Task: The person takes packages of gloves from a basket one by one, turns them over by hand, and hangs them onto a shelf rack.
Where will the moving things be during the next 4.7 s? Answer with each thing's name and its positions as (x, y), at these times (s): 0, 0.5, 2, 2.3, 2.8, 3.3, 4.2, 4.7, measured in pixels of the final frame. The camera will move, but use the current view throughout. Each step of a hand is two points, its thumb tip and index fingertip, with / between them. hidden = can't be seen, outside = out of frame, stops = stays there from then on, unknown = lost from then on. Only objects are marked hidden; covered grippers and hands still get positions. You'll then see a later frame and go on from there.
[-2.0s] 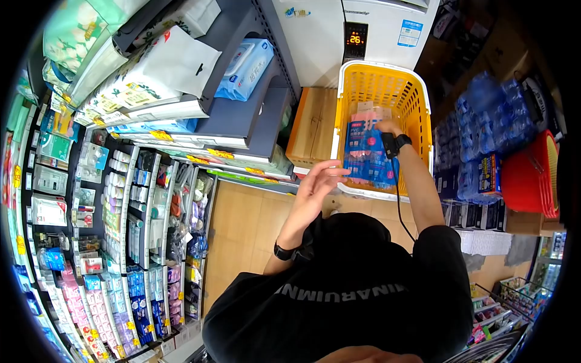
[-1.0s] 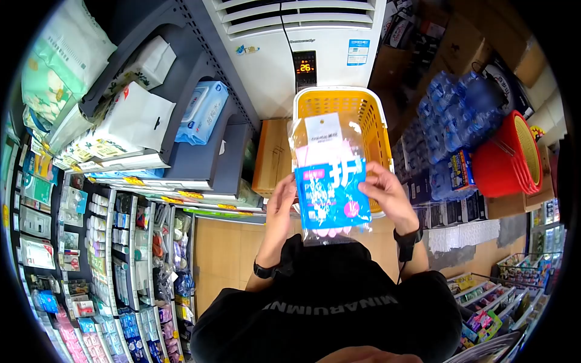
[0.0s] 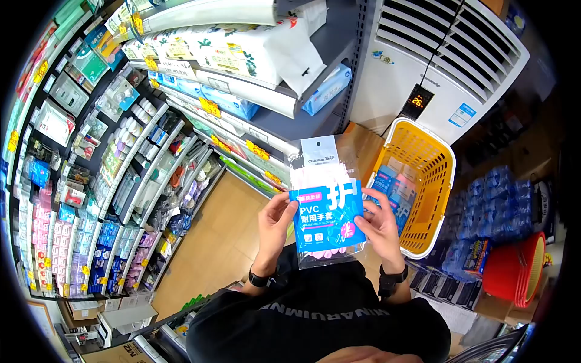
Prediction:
pink PVC gloves package: (327, 203) (246, 205) (148, 254) (150, 250) (147, 244) (144, 242) stops
left hand: (295, 204)/(297, 194) (216, 214)/(221, 203) (139, 259)/(149, 244) (145, 256)/(151, 243) (141, 259)/(140, 250) stops
right hand: (355, 219)/(363, 190) (274, 215)/(278, 184) (150, 258)/(146, 246) (150, 251)/(147, 242) (157, 237)/(154, 225) (155, 236)/(152, 221) stops

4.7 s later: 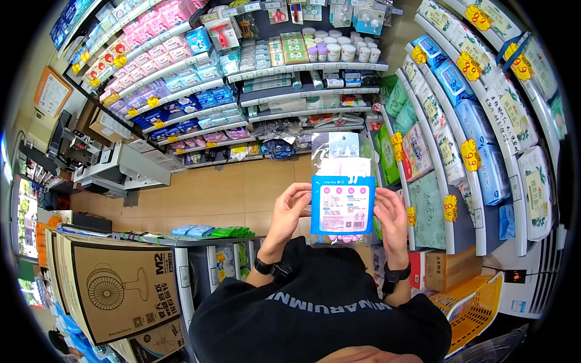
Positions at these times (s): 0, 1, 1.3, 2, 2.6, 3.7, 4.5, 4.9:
pink PVC gloves package: (343, 191) (342, 202) (338, 208) (346, 199) (332, 182) (284, 65) (244, 40) (217, 12)
right hand: (375, 209)/(378, 190) (351, 217)/(357, 200) (343, 221)/(345, 203) (367, 218)/(370, 198) (348, 218)/(351, 197) (307, 83)/(309, 71) (266, 48)/(268, 32) (236, 21)/(233, 9)

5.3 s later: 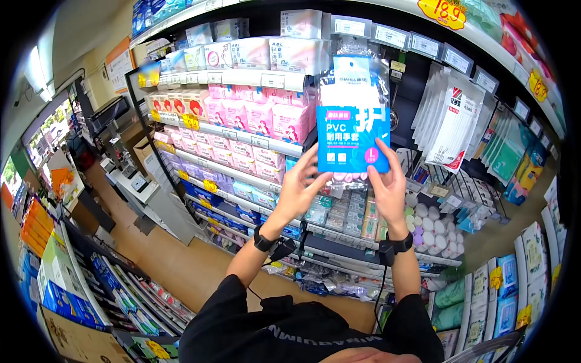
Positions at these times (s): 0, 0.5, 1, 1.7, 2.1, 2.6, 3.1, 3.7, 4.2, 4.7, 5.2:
pink PVC gloves package: (353, 125) (360, 100) (360, 94) (358, 87) (359, 84) (353, 77) (360, 102) stops
left hand: (329, 177)/(318, 144) (332, 143)/(323, 111) (334, 133)/(325, 103) (345, 110)/(335, 79) (354, 94)/(343, 68) (353, 103)/(351, 85) (267, 135)/(278, 91) (340, 193)/(342, 143) (410, 235)/(416, 199) (375, 295)/(378, 286) (384, 318)/(387, 312)
right hand: (371, 166)/(377, 140) (370, 135)/(378, 111) (370, 124)/(379, 102) (367, 116)/(373, 97) (365, 109)/(373, 90) (361, 123)/(375, 101) (354, 241)/(358, 219) (375, 269)/(378, 253) (389, 290)/(390, 273) (410, 313)/(406, 298) (413, 335)/(410, 320)

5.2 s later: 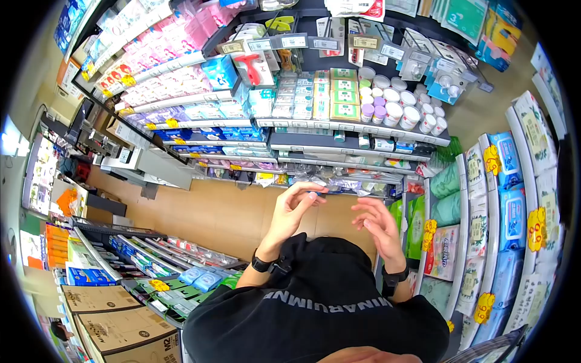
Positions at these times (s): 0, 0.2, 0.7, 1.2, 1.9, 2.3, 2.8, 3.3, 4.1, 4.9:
left hand: (314, 195)/(321, 188) (323, 204)/(330, 197) (310, 241)/(318, 234) (273, 302)/(280, 296) outside outside outside outside outside outside
right hand: (365, 221)/(360, 200) (371, 234)/(368, 212) (364, 277)/(361, 253) (327, 341)/(326, 324) outside outside outside unknown

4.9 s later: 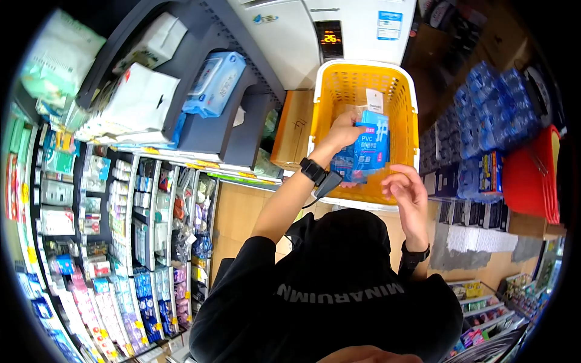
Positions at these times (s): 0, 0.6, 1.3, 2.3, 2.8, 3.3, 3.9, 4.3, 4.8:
blue PVC gloves package: (370, 138) (288, 164) (197, 247) (163, 283) (164, 283) (171, 285) stops
left hand: (368, 130)/(364, 124) (254, 170)/(252, 163) (181, 280)/(175, 269) (158, 310)/(157, 300) (156, 308)/(157, 292) (158, 305)/(162, 289) (170, 301)/(167, 296) (167, 308)/(163, 302) (166, 311)/(162, 304)
right hand: (391, 188)/(390, 168) (327, 186)/(323, 154) (212, 253)/(194, 233) (167, 295)/(153, 278) (164, 293)/(155, 279) (172, 297)/(164, 287) (162, 298)/(159, 290) (163, 288)/(162, 285) (167, 290)/(160, 279)

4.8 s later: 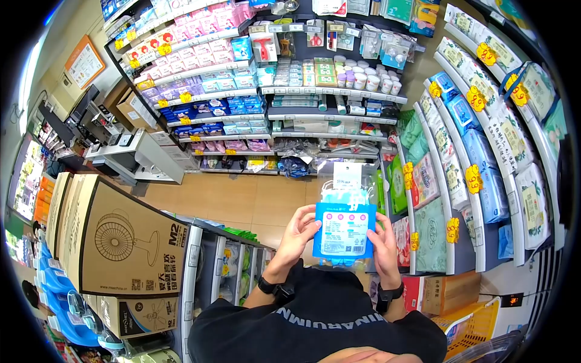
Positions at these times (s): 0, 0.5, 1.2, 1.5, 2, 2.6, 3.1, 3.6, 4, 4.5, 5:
blue PVC gloves package: (345, 218) (343, 217) (342, 217) (342, 218) (344, 221) (347, 232) (346, 235) (338, 227) (337, 229) (332, 220) (309, 177)
left hand: (320, 223)/(318, 207) (313, 221)/(316, 209) (309, 220)/(316, 211) (309, 222)/(316, 212) (316, 229)/(321, 216) (341, 237)/(347, 229) (344, 242)/(330, 219) (322, 234)/(315, 216) (316, 235)/(317, 223) (312, 226)/(312, 215) (291, 186)/(290, 177)
right hand: (368, 232)/(372, 214) (370, 233)/(372, 213) (373, 235)/(375, 215) (373, 236)/(375, 216) (368, 240)/(374, 222) (353, 248)/(359, 228) (357, 250)/(355, 232) (363, 242)/(362, 230) (357, 248)/(358, 237) (347, 247)/(351, 238) (328, 199)/(330, 191)

